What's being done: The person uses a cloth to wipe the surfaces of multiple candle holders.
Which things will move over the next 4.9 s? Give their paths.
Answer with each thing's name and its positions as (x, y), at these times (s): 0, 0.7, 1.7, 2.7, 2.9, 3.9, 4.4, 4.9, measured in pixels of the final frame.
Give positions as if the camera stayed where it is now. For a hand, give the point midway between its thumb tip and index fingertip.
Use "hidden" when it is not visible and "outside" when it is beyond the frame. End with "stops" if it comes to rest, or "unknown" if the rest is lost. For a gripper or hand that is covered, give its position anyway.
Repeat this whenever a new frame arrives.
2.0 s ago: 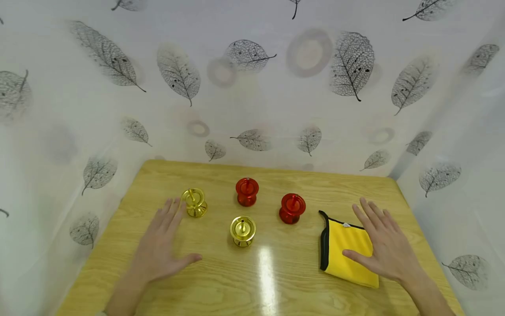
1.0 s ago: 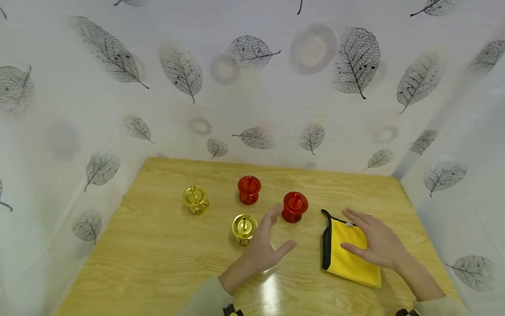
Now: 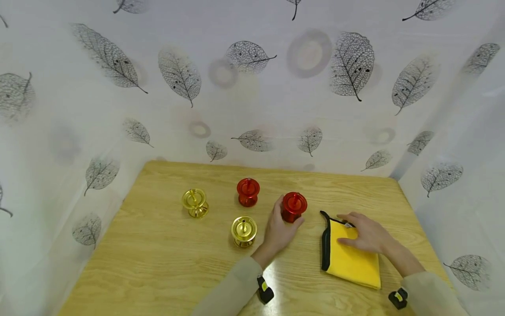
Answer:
red candle holder: (293, 207) (294, 207) (298, 216) (310, 225) (308, 224) (308, 232) stops
yellow cloth with black trim: (350, 253) (349, 254) (349, 239) (340, 236) (338, 236) (335, 252) (328, 234) (334, 259)
left hand: (292, 207) (295, 204) (304, 214) (316, 226) (315, 226) (314, 234) stops
right hand: (337, 229) (337, 236) (350, 222) unknown

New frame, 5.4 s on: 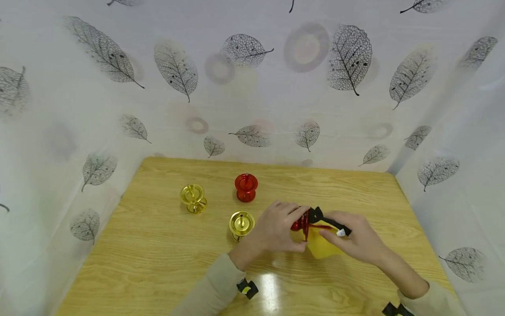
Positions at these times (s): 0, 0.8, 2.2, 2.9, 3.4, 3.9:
red candle holder: (302, 224) (300, 225) (300, 225) (296, 224) (298, 219) (291, 218)
yellow cloth with black trim: (325, 235) (318, 225) (326, 242) (325, 249) (323, 243) (327, 233)
left hand: (308, 226) (308, 228) (307, 230) (304, 226) (307, 222) (298, 220)
right hand: (319, 227) (319, 236) (319, 229) (324, 220) (325, 214) (337, 210)

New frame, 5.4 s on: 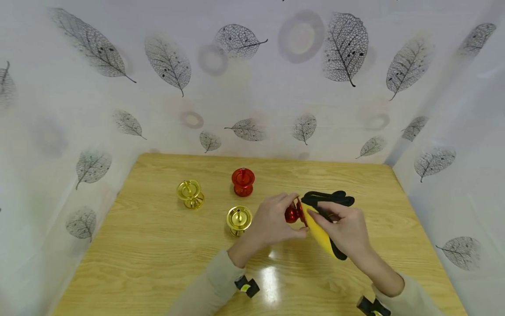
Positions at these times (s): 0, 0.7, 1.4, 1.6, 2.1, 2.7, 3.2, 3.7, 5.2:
red candle holder: (294, 213) (296, 210) (292, 213) (293, 217) (293, 215) (296, 217) (296, 220) (297, 218) (298, 226)
yellow cloth with black trim: (324, 224) (322, 228) (313, 217) (308, 212) (315, 239) (317, 241) (312, 217) (317, 242) (320, 230)
left hand: (304, 213) (306, 211) (304, 215) (305, 218) (306, 218) (309, 219) (309, 221) (309, 220) (309, 228)
right hand: (314, 209) (323, 215) (311, 220) (311, 221) (311, 222) (312, 223) (317, 224) (316, 223) (315, 220)

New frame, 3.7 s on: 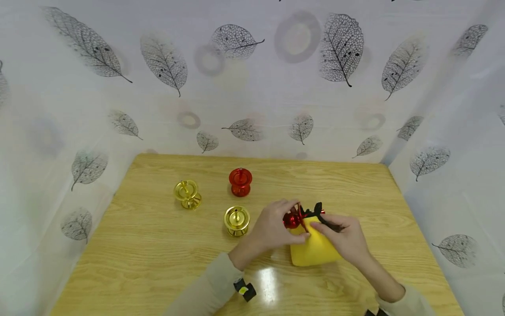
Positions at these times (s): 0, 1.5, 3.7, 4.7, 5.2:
yellow cloth with black trim: (315, 241) (317, 229) (311, 237) (323, 226) (317, 219)
left hand: (306, 220) (306, 228) (305, 233) (299, 219) (298, 201)
right hand: (314, 222) (312, 220) (308, 228) (332, 212) (324, 203)

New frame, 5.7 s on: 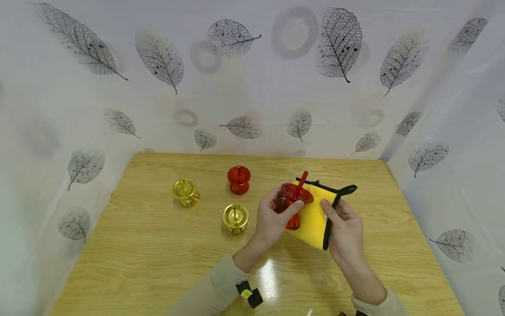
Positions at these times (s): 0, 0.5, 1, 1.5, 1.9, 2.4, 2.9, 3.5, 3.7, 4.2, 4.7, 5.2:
red candle holder: (294, 205) (296, 199) (296, 199) (293, 197) (300, 204) (291, 195) (293, 198) (295, 199) (294, 200) (296, 212) (296, 214) (294, 218)
yellow cloth with black trim: (317, 215) (319, 211) (318, 210) (318, 208) (318, 207) (316, 214) (315, 220) (316, 222) (318, 222) (336, 203) (313, 204) (308, 208)
left hand: (299, 195) (294, 190) (296, 194) (293, 190) (302, 198) (296, 188) (299, 199) (299, 201) (295, 202) (297, 214) (294, 217) (294, 221)
right hand: (322, 198) (328, 194) (324, 194) (321, 199) (324, 196) (326, 206) (324, 213) (328, 210) (330, 211) (343, 196) (323, 204) (317, 220)

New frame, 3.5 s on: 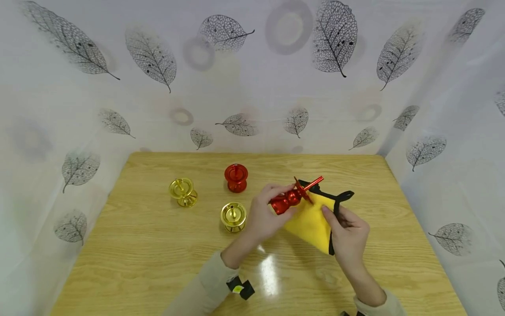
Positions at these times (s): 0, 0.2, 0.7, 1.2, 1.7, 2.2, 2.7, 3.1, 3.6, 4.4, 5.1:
red candle holder: (292, 197) (290, 198) (293, 210) (293, 213) (291, 216) (294, 225) (290, 216) (287, 211) (286, 210) (296, 223) (287, 215)
yellow cloth with black trim: (313, 219) (316, 220) (333, 200) (309, 202) (304, 206) (320, 223) (299, 206) (305, 207) (307, 209) (327, 225) (302, 206)
left hand: (296, 199) (292, 200) (294, 213) (291, 215) (291, 219) (291, 226) (289, 219) (290, 215) (287, 215) (294, 227) (291, 218)
right hand: (325, 207) (328, 209) (340, 193) (319, 202) (314, 218) (310, 220) (307, 216) (309, 226) (309, 225) (312, 208) (309, 218)

